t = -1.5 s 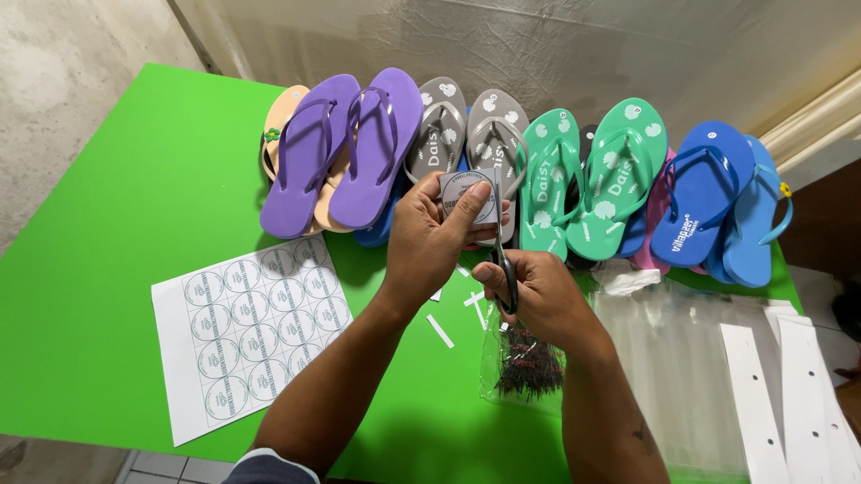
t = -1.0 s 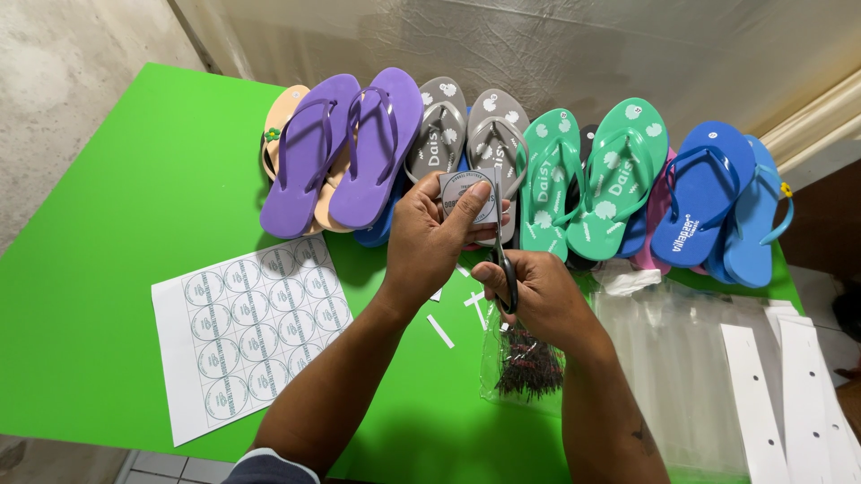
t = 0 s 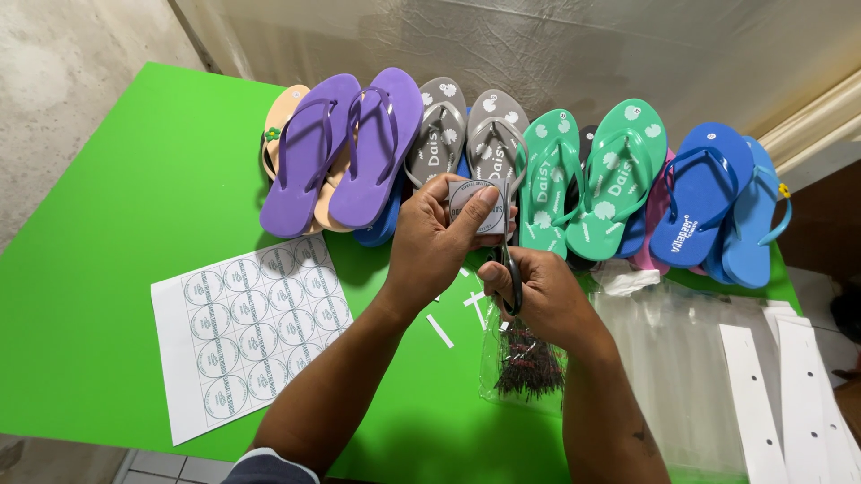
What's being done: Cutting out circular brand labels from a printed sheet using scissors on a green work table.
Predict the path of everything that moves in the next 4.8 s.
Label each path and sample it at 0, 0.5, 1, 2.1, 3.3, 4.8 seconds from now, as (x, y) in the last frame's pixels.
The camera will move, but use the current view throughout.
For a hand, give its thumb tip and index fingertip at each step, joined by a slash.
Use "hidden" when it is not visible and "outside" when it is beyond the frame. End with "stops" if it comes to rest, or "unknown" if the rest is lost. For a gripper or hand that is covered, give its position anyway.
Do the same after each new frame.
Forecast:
black-handled scissors: (506, 249) (505, 247) (505, 246) (508, 248) (507, 245) (618, 235)
square paper label with round logo: (478, 207) (475, 205) (475, 205) (479, 216) (476, 215) (523, 219)
left hand: (493, 191)/(490, 198) (495, 189)/(492, 196) (490, 189)/(488, 196) (490, 200)/(485, 200) (502, 198)/(501, 197) (499, 185)/(502, 180)
right hand: (482, 260)/(488, 297) (480, 260)/(486, 299) (479, 258)/(487, 299) (484, 258)/(491, 295) (482, 258)/(492, 296) (542, 233)/(575, 212)

